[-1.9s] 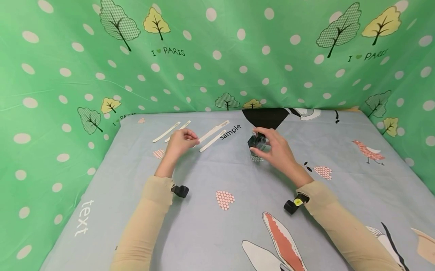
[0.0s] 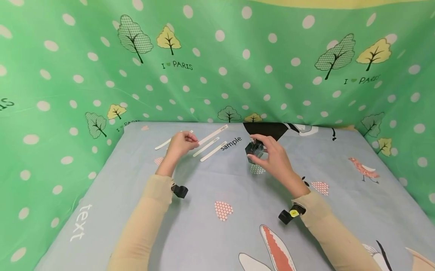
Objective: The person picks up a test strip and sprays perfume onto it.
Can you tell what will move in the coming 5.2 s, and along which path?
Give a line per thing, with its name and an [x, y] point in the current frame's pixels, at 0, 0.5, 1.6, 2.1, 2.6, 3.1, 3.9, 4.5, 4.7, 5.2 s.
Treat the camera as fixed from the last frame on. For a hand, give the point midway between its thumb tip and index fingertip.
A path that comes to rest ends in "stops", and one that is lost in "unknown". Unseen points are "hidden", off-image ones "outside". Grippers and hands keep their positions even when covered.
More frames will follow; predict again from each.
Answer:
white paper test strip: [213, 135] [203, 134] [199, 143] stops
left hand: [194, 143] [186, 142] [182, 150] [182, 150] [179, 146] [170, 136] [164, 145] stops

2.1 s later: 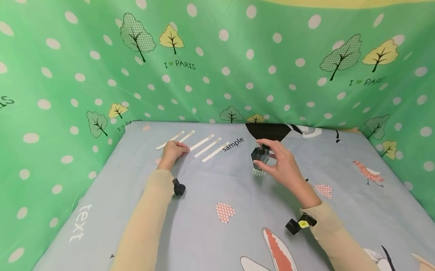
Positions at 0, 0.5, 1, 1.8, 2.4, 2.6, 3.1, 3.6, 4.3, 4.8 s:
white paper test strip: [185, 138] [185, 138] [185, 138] [181, 139] [181, 139] [182, 138] [184, 137] [192, 134] [204, 134] [207, 137]
left hand: [184, 150] [181, 146] [172, 136] [165, 145] [166, 148] [167, 148] [168, 147] [174, 143] [185, 144] [186, 147]

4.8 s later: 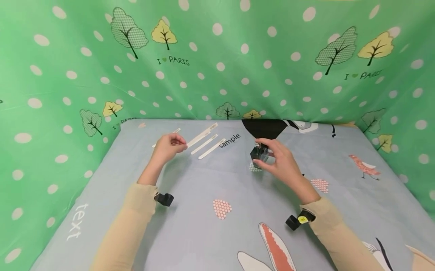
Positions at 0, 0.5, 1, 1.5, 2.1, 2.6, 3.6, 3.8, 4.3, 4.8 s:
white paper test strip: [202, 135] [205, 136] [210, 138] [214, 140] [216, 140] [214, 138] [193, 128] [190, 126] [189, 132] [189, 136]
left hand: [181, 145] [185, 147] [190, 149] [194, 151] [196, 150] [194, 149] [176, 139] [173, 138] [172, 141] [172, 143]

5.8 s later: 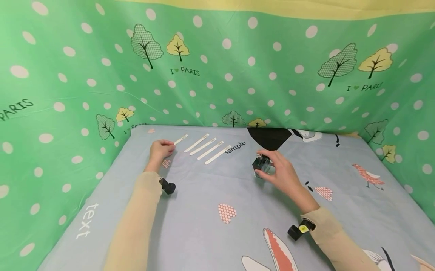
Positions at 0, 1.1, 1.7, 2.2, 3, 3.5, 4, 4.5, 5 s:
white paper test strip: [179, 141] [173, 143] [173, 143] [173, 143] [175, 140] [187, 135] [202, 137] [213, 141] [220, 143]
left hand: [170, 146] [156, 146] [157, 150] [157, 152] [159, 151] [167, 146] [179, 147] [189, 149] [193, 151]

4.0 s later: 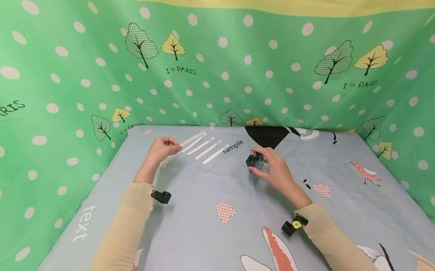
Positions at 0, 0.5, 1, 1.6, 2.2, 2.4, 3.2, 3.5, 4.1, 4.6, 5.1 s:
dark glass perfume bottle: [256, 162] [255, 161] [254, 160] [253, 160] [256, 159] [257, 159] [258, 157] [259, 157] [262, 155] stops
white paper test strip: [196, 137] [208, 142] [213, 144] [217, 144] [212, 140] [209, 138] [196, 131] [189, 130] [181, 136] [182, 142] [182, 144]
left hand: [176, 147] [186, 149] [190, 151] [194, 151] [189, 148] [187, 147] [176, 142] [170, 141] [165, 146] [162, 149] [159, 149]
right hand: [249, 159] [247, 158] [246, 158] [245, 157] [250, 156] [251, 155] [252, 154] [253, 155] [256, 153] stops

